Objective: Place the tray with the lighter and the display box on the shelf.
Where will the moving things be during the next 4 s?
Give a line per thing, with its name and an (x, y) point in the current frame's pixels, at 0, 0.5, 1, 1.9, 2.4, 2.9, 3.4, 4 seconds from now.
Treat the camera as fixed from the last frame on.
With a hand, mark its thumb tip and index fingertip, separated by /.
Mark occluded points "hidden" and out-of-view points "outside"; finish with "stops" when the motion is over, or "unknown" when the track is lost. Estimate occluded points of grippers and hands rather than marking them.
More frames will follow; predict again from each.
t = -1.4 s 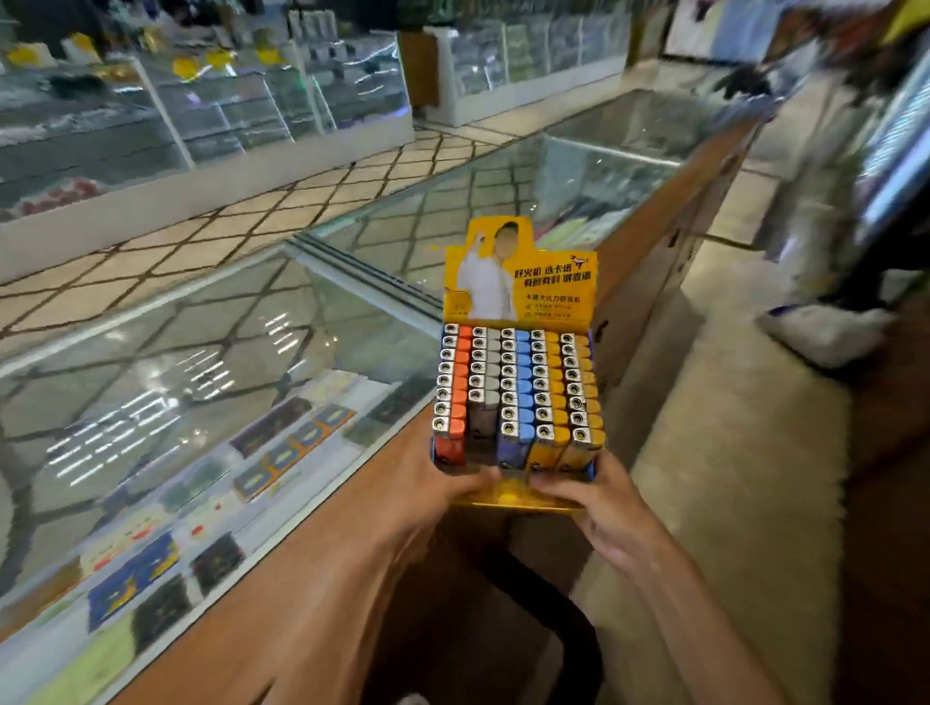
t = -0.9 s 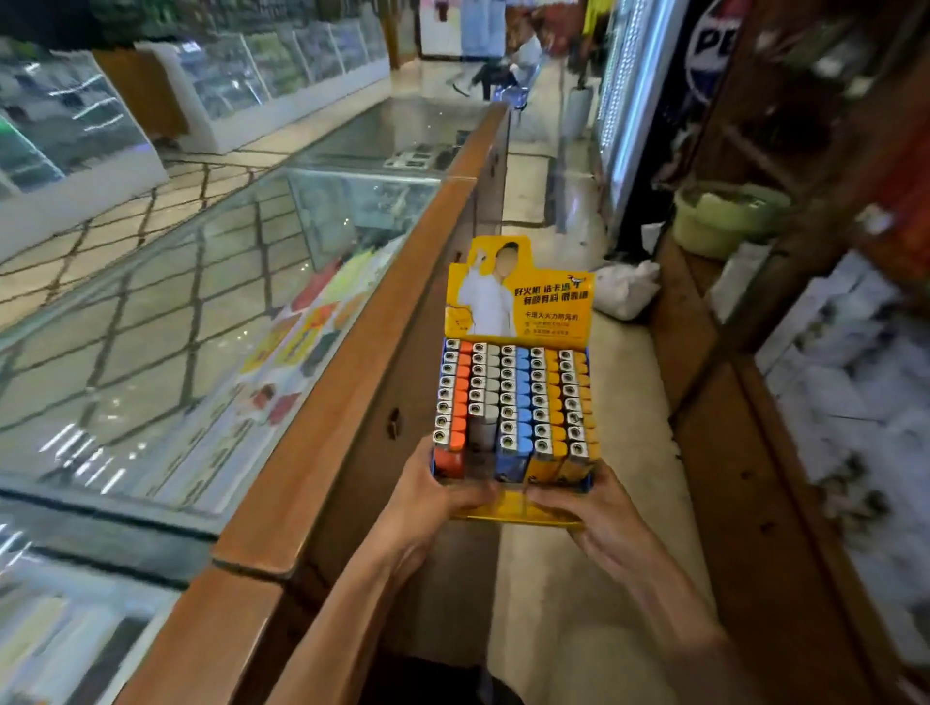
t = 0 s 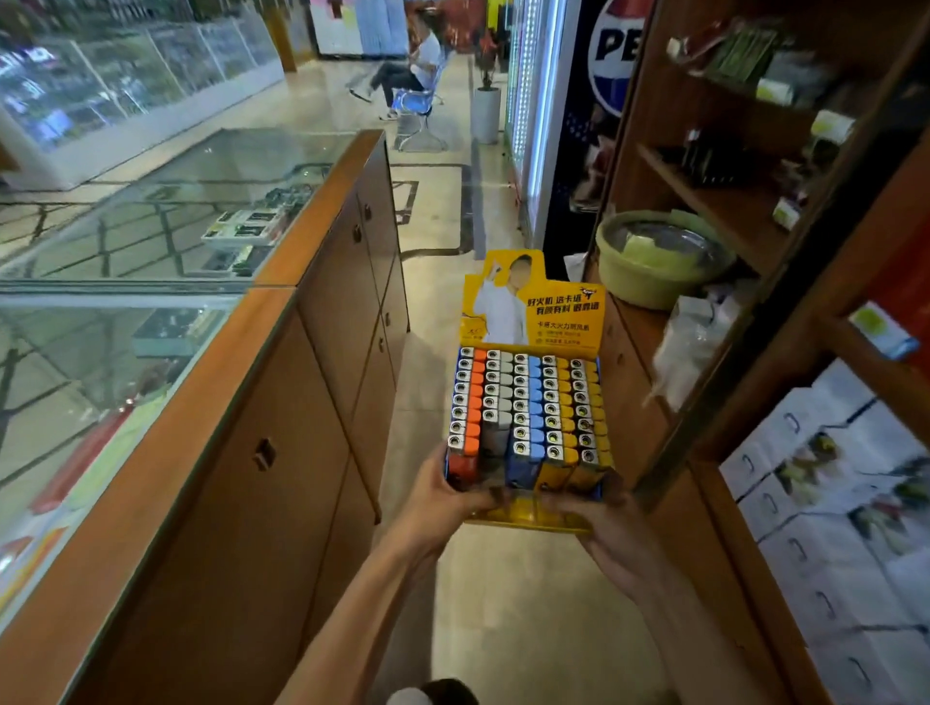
yellow display box of lighters: (529, 403) (539, 271) (581, 217) (701, 173) (725, 185) (724, 187) (743, 170) (752, 169)
left hand: (506, 502)/(492, 444) (513, 317)/(507, 298) (557, 244)/(559, 233) (659, 194)/(672, 187) (686, 201)/(701, 200) (667, 210)/(690, 200) (695, 169)/(713, 185) (706, 165)/(719, 186)
right hand: (538, 513)/(545, 449) (530, 327)/(545, 305) (564, 260)/(576, 242) (664, 199)/(686, 194) (688, 207)/(705, 197) (671, 198)/(706, 207) (699, 205)/(725, 200) (710, 208)/(745, 198)

